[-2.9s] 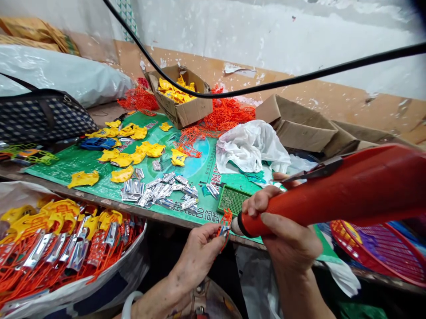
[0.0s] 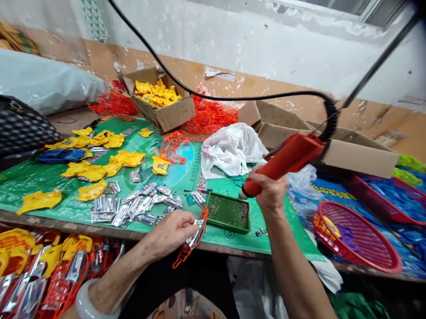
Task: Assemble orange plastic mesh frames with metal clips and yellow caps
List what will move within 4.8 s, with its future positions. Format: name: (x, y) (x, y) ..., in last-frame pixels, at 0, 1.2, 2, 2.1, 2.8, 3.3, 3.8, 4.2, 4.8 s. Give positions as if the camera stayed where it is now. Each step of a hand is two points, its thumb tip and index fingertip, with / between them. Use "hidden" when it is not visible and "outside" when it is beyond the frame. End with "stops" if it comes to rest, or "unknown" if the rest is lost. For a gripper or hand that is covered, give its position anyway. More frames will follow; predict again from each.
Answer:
red electric screwdriver: (283, 163) hidden hidden hidden hidden (280, 142) (232, 112) stops
orange plastic mesh frame: (192, 237) (189, 243) (187, 243) (190, 239) (196, 231) (203, 248) (169, 254) (155, 251) (162, 247)
silver metal clip: (198, 198) (198, 198) (198, 198) (198, 198) (198, 198) (198, 198) (196, 198) (186, 198) (165, 248)
left hand: (201, 226)/(196, 237) (198, 231)/(196, 239) (198, 228)/(193, 236) (197, 227)/(195, 234) (193, 242)/(199, 245) (184, 269)/(202, 263) (143, 250)/(167, 263) (145, 246)/(165, 244) (165, 258)/(171, 235)
right hand: (252, 173)/(257, 173) (203, 220)/(213, 188) (202, 228)/(212, 204) (211, 228)/(223, 200) (243, 200)/(255, 190) (248, 188)/(278, 167) (198, 200)/(200, 203) (195, 202)/(193, 204) (165, 252)/(175, 250)

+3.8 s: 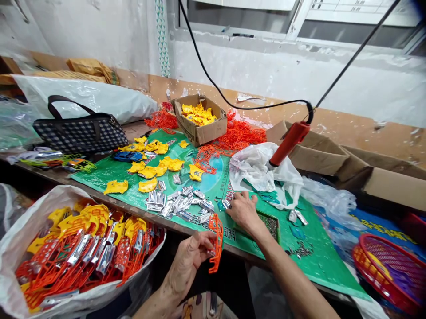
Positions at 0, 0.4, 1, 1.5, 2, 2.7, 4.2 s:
orange plastic mesh frame: (215, 242) (202, 238) (207, 237) (195, 230) (175, 235) (165, 225) (179, 229)
silver metal clip: (226, 205) (220, 202) (213, 236) (221, 215) (197, 196) hidden hidden
silver metal clip: hidden hidden hidden hidden hidden (180, 182) (189, 223)
left hand: (199, 232)/(211, 250) (198, 230)/(207, 235) (210, 246)/(213, 229) (197, 234)/(201, 240) (175, 224)/(178, 222) (165, 216)/(166, 213) (185, 231)/(184, 219)
right hand: (228, 206)/(230, 210) (228, 207)/(226, 209) (216, 237)/(219, 241) (223, 217)/(225, 217) (197, 190)/(196, 190) (178, 182)/(179, 184) (190, 226)/(192, 219)

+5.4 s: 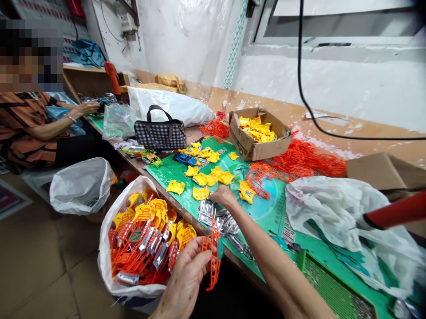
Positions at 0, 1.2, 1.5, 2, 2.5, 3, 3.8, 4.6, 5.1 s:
orange plastic mesh frame: (213, 253) (317, 318) outside outside outside outside outside outside outside
left hand: (214, 250)/(214, 243) outside outside outside outside outside outside outside outside
right hand: (211, 192)/(214, 189) outside outside outside outside outside outside outside outside

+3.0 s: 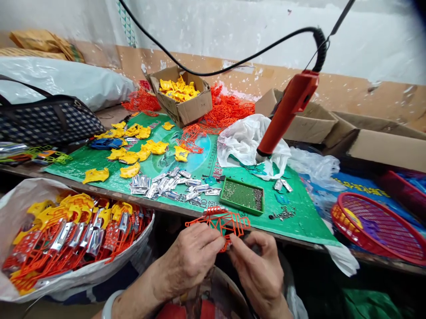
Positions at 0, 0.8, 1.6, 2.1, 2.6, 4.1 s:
orange plastic mesh frame: (220, 226) (231, 244) (231, 228) (226, 226) (225, 228) (218, 251)
left hand: (217, 248)/(227, 254) (208, 260)/(222, 264) (214, 239)/(223, 240) (211, 241)/(221, 241) (212, 244)/(222, 245) (226, 242)/(229, 244)
right hand: (236, 247)/(230, 238) (243, 267)/(239, 261) (238, 251)/(235, 243) (231, 248)/(229, 240) (233, 250)/(229, 244) (314, 157)/(335, 146)

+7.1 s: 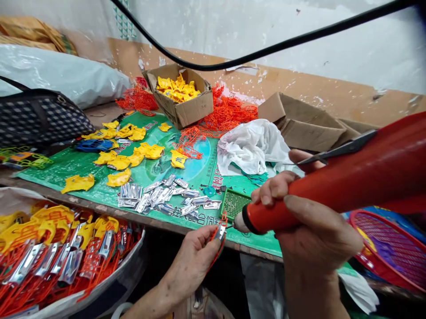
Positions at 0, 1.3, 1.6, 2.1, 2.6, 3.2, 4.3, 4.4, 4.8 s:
red electric screwdriver: (339, 182) (340, 189) (348, 192) (312, 163) (297, 164) (293, 164) (360, 198) (356, 197) (337, 200)
orange plastic mesh frame: (220, 237) (220, 240) (220, 244) (216, 240) (218, 239) (217, 241) (215, 246) stops
left hand: (229, 233)/(234, 240) (230, 239)/(235, 244) (231, 239)/(237, 240) (221, 225)/(223, 223) (223, 227)/(220, 226) (223, 227)/(218, 231) (222, 230)/(215, 240) stops
right hand: (284, 196)/(304, 177) (259, 206)/(277, 174) (259, 210)/(277, 174) (275, 167)/(282, 168) (266, 166)/(274, 166) (262, 167)/(274, 159) (269, 212)/(283, 189) (261, 213)/(273, 194) (251, 214)/(264, 192)

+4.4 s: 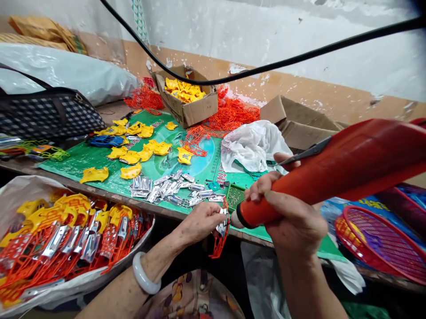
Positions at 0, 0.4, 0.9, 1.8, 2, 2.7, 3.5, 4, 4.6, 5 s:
red electric screwdriver: hidden hidden hidden hidden hidden (307, 143) (272, 120) stops
orange plastic mesh frame: (221, 230) (221, 231) (222, 231) (219, 233) (216, 235) (202, 231) (168, 218) (175, 222) (176, 222) (194, 217)
silver metal clip: (222, 222) (222, 223) (223, 223) (220, 224) (215, 227) (192, 230) (158, 227) (165, 231) (166, 231) hidden
yellow plastic cap: (184, 156) (184, 156) (184, 156) (184, 156) (184, 156) (184, 156) (181, 155) (176, 160) (177, 158) (217, 205)
left hand: (227, 218)/(221, 224) (228, 218)/(222, 224) (228, 218)/(224, 225) (227, 217)/(221, 226) (226, 216)/(221, 228) (201, 217)/(204, 211) (170, 208)/(171, 198) (178, 214)/(179, 200) (178, 215)/(180, 197) (195, 228)/(200, 203)
right hand: (264, 192)/(274, 177) (257, 193)/(267, 177) (250, 197)/(259, 190) (254, 204)/(265, 183) (271, 191)/(285, 170) (275, 166)/(313, 152) (180, 166)/(181, 159) (180, 169)/(181, 162) (179, 163)/(180, 155) (220, 222)/(224, 191)

